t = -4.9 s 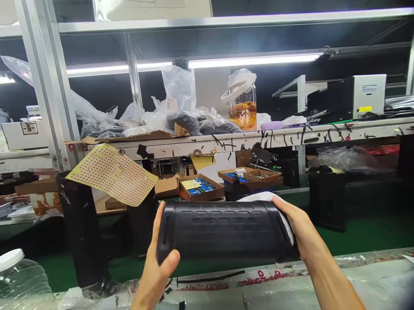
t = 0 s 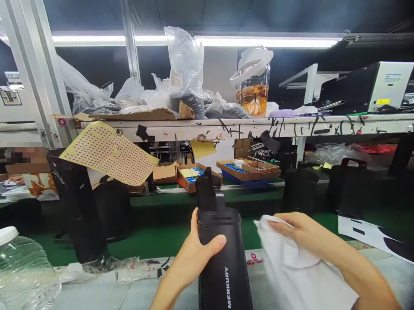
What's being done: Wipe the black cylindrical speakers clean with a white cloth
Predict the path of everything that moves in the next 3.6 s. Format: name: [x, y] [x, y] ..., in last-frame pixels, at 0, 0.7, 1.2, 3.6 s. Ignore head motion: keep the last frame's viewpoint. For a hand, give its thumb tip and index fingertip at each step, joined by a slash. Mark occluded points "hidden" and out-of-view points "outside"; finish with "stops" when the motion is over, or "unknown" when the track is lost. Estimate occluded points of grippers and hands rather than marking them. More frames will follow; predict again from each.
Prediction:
black cylindrical speaker with handle: [223, 265] [240, 271] [230, 253] [255, 265]
white cloth: [298, 271] [240, 211] [286, 251] [262, 210]
left hand: [221, 233]/[200, 208] [239, 277]/[220, 208] [244, 251]/[209, 204] [270, 304]/[212, 210]
right hand: [268, 218]/[271, 230] [254, 208]/[251, 198] [275, 213]/[265, 209] [254, 206]/[255, 228]

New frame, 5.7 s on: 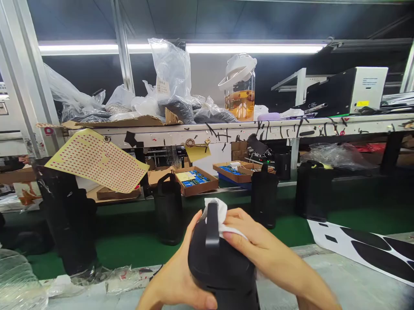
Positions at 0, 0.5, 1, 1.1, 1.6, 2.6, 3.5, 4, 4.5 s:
black cylindrical speaker with handle: [225, 269] [225, 275] [247, 273] [253, 271] [246, 234] [194, 214] [212, 225] [251, 236] [236, 238]
white cloth: [221, 217] [235, 226] [251, 236] [271, 220] [326, 209] [263, 182] [285, 219] [303, 224] [332, 234]
left hand: outside/[200, 213] [213, 307]/[199, 213] outside/[208, 225] [218, 249]/[207, 219] [179, 216]/[198, 220] [137, 219]/[133, 208] [155, 223]/[146, 201] [183, 246]/[174, 204] [165, 221]/[171, 216]

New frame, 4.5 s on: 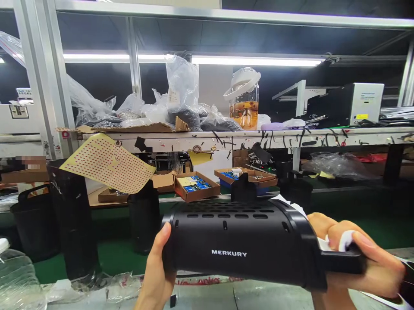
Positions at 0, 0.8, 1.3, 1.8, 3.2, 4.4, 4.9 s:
black cylindrical speaker with handle: [243, 244] [217, 229] [214, 228] [226, 223] [255, 239] [208, 232] [224, 219]
white cloth: [336, 241] [302, 210] [265, 246] [293, 217] [362, 234] [262, 256] [267, 249]
left hand: [172, 225]/[178, 220] [156, 216]/[151, 206] [162, 223]/[150, 200] [155, 220]/[163, 211] [183, 234]/[180, 213] [142, 223]/[134, 208] [147, 222]/[161, 202]
right hand: [348, 229]/[335, 251] [322, 201]/[320, 206] [254, 208]/[255, 215] [281, 191]/[275, 184] [368, 228]/[350, 245] [254, 199]/[249, 202] [275, 193]/[272, 190]

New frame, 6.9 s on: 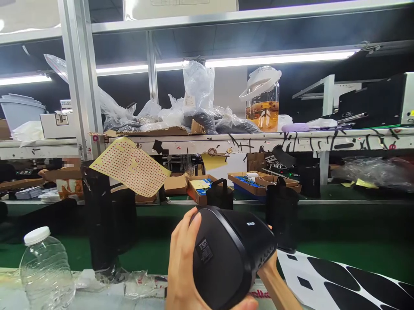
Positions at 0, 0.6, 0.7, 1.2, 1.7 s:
black cylindrical speaker with handle: [236, 250] [211, 242] [205, 246] [177, 226] [178, 220]
white cloth: hidden [283, 256] [269, 264] [193, 237] [176, 228]
left hand: [246, 285]/[194, 215] [149, 213]/[160, 212] [146, 213]/[152, 210] [97, 216]/[109, 208] [131, 209]/[137, 206]

